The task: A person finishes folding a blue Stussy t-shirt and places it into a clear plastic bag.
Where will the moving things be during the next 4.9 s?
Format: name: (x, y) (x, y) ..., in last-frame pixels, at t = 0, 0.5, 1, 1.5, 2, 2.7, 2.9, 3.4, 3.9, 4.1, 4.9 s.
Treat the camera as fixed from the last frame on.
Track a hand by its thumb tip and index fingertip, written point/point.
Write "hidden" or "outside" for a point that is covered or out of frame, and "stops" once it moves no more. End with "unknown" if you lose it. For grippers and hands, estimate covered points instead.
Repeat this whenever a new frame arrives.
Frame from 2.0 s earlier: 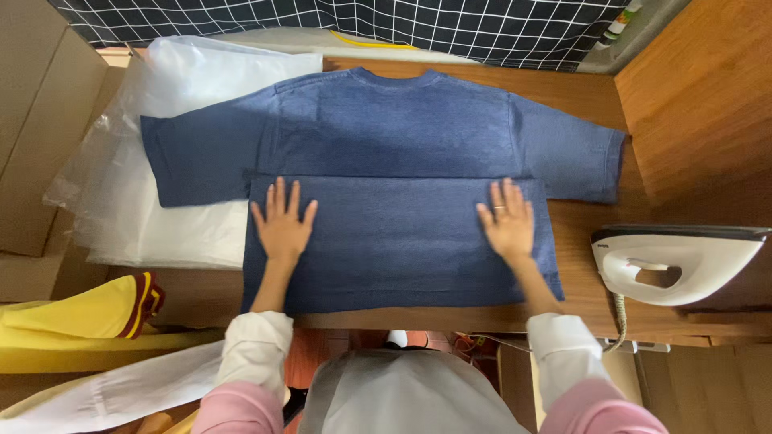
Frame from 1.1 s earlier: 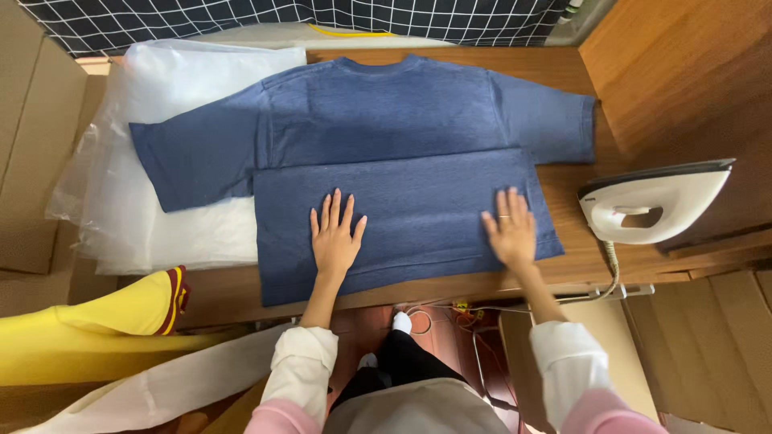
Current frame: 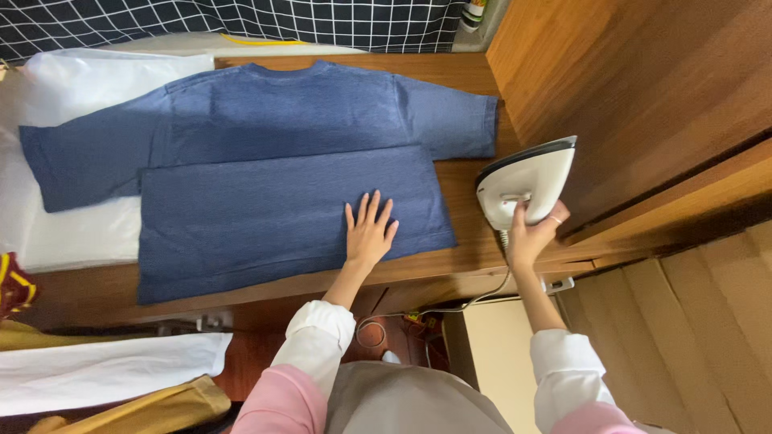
white clothes iron: (525, 184) (527, 186) (483, 194) (333, 203) (310, 197) (431, 192) (448, 190) (353, 207) (300, 210) (342, 210) (420, 228)
left hand: (397, 224)/(391, 203) (452, 225)/(450, 206) (373, 205)/(366, 185) (275, 186)/(266, 172) (269, 184)/(261, 169) (272, 186)/(263, 169) (271, 185)/(261, 168) (269, 183)/(259, 167) (262, 181)/(257, 164) (263, 182)/(258, 165) (291, 209)/(285, 191)
right hand: (519, 202)/(551, 197) (501, 212)/(504, 216) (477, 175)/(480, 185) (320, 185)/(326, 188) (295, 182)/(303, 186) (428, 174)/(435, 177) (445, 170)/(454, 175) (342, 194)/(348, 196) (292, 202)/(301, 202) (338, 200)/(344, 206) (413, 209)/(421, 212)

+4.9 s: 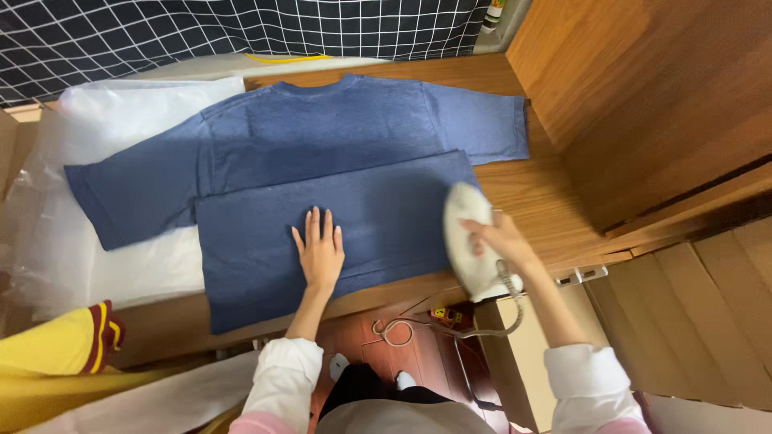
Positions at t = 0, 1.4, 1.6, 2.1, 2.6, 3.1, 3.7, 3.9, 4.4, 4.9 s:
white clothes iron: (475, 241) (539, 265) (537, 263) (473, 270) (489, 258) (523, 258) (389, 218) (373, 223) (330, 244) (236, 263)
left hand: (337, 230)/(329, 213) (341, 247)/(334, 230) (340, 246)/(333, 229) (339, 246)/(333, 229) (339, 246)/(332, 229) (336, 241)/(327, 226) (407, 180)/(393, 188) (392, 189)/(379, 190) (341, 210)/(330, 214) (231, 231)/(216, 234)
right hand: (465, 223)/(470, 224) (543, 225)/(542, 252) (538, 225)/(537, 254) (463, 239)/(462, 252) (483, 222)/(483, 240) (509, 218)/(509, 232) (407, 168)/(380, 188) (391, 176)/(374, 196) (387, 210)/(384, 198) (386, 214)/(381, 198)

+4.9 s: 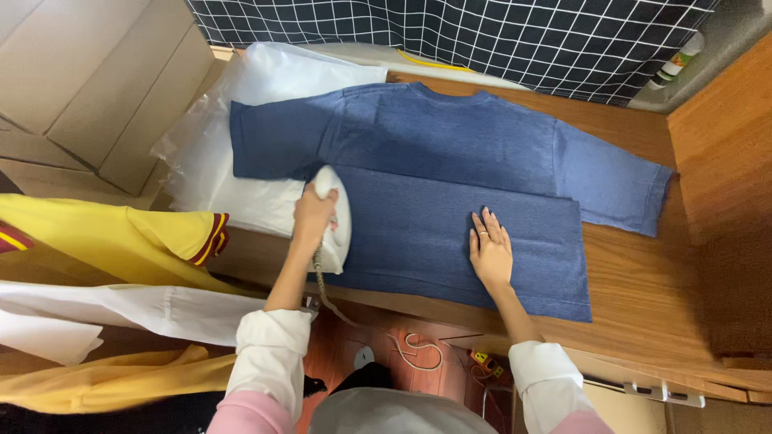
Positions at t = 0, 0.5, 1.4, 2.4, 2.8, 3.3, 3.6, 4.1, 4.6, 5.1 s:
white clothes iron: (327, 222) (350, 229) (333, 269) (434, 319) (355, 305) (291, 303) (343, 297) (494, 288) (684, 320) (727, 300)
left hand: (335, 193)/(321, 191) (370, 199)/(347, 195) (340, 236)/(319, 234) (461, 297)/(440, 276) (368, 272)/(352, 269) (297, 259)/(279, 254) (366, 270)/(342, 255) (413, 240)/(413, 244) (423, 238)/(406, 222) (418, 241)/(411, 230)
right hand: (473, 233)/(474, 215) (475, 242)/(476, 225) (479, 259)/(486, 239) (487, 280)/(484, 266) (490, 280)/(486, 267) (484, 278)/(488, 261) (372, 268)/(360, 262) (503, 279)/(489, 274) (677, 317)/(672, 337) (718, 304)/(709, 324)

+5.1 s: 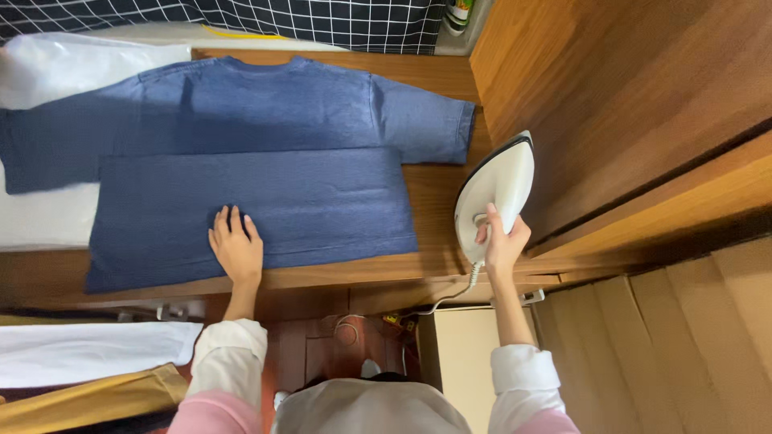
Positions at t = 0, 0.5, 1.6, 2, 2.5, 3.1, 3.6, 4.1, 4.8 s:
blue t-shirt: (253, 163) (253, 163) (253, 163) (261, 156) (241, 173) (233, 280) (241, 275) (250, 205) (261, 165)
left hand: (245, 219)/(236, 209) (246, 218)/(239, 211) (108, 249)/(73, 243) (133, 233)/(115, 248) (55, 226)/(71, 231) (46, 391)/(49, 403) (78, 396)/(80, 395) (80, 300)/(86, 312) (97, 200)/(100, 207)
right hand: (491, 206)/(490, 225) (486, 211)/(479, 230) (393, 224)/(414, 211) (411, 208)/(433, 214) (420, 193)/(443, 195) (400, 343)/(415, 338) (413, 346)/(419, 344) (442, 265)/(446, 279) (416, 181)/(417, 174)

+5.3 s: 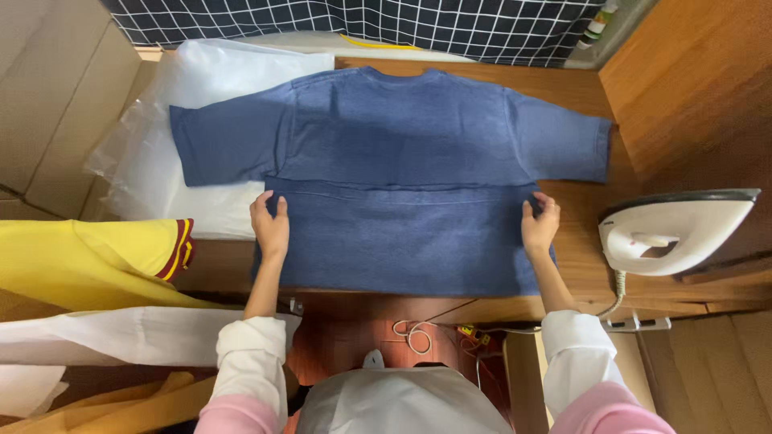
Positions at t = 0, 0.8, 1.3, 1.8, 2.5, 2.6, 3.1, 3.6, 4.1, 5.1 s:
left hand: (282, 200)/(272, 193) (263, 189)/(258, 195) (260, 192)/(251, 195) (413, 223)/(409, 202) (378, 228)/(364, 209) (402, 241)/(390, 219) (332, 255)/(312, 236) (296, 213)/(274, 197) (244, 168)/(219, 163) (269, 120)/(259, 109)
right hand: (526, 202)/(537, 194) (542, 195)/(548, 198) (542, 196)/(549, 195) (417, 223)/(424, 200) (444, 234)/(454, 210) (419, 249)/(425, 222) (521, 259)/(534, 238) (452, 217)/(459, 199) (351, 156)/(341, 153) (294, 109)/(288, 116)

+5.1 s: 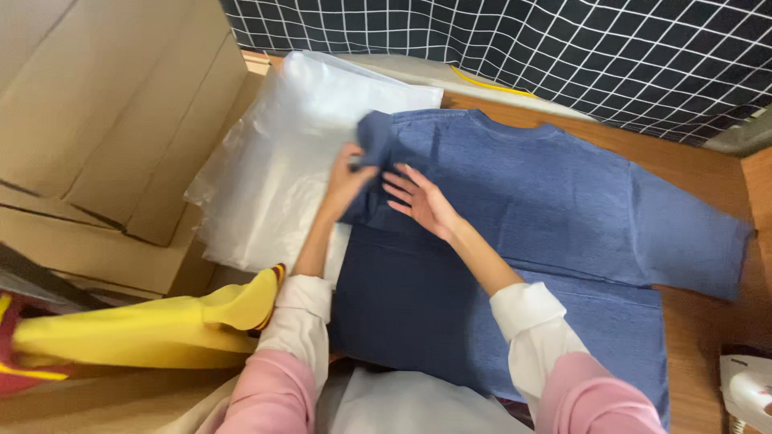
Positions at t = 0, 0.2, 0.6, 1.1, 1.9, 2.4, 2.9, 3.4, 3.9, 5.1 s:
blue t-shirt: (501, 247) (500, 254) (503, 247) (497, 248) (541, 242) (537, 245) (544, 248) (548, 252) (541, 247) (536, 251)
left hand: (374, 168)/(364, 152) (400, 174)/(394, 154) (338, 209)/(338, 211) (364, 275)/(348, 273) (466, 310)/(451, 296) (473, 318)/(465, 292) (482, 273)/(480, 268) (474, 353)/(458, 347) (473, 358)/(474, 349) (479, 228)/(472, 215)
right hand: (409, 168)/(394, 166) (395, 162)/(392, 161) (444, 167)/(436, 167) (442, 162)/(450, 150) (544, 153)/(556, 144) (551, 170)/(568, 157) (566, 180)/(582, 166) (551, 198)/(567, 183) (543, 201)/(568, 178) (569, 212)/(582, 209)

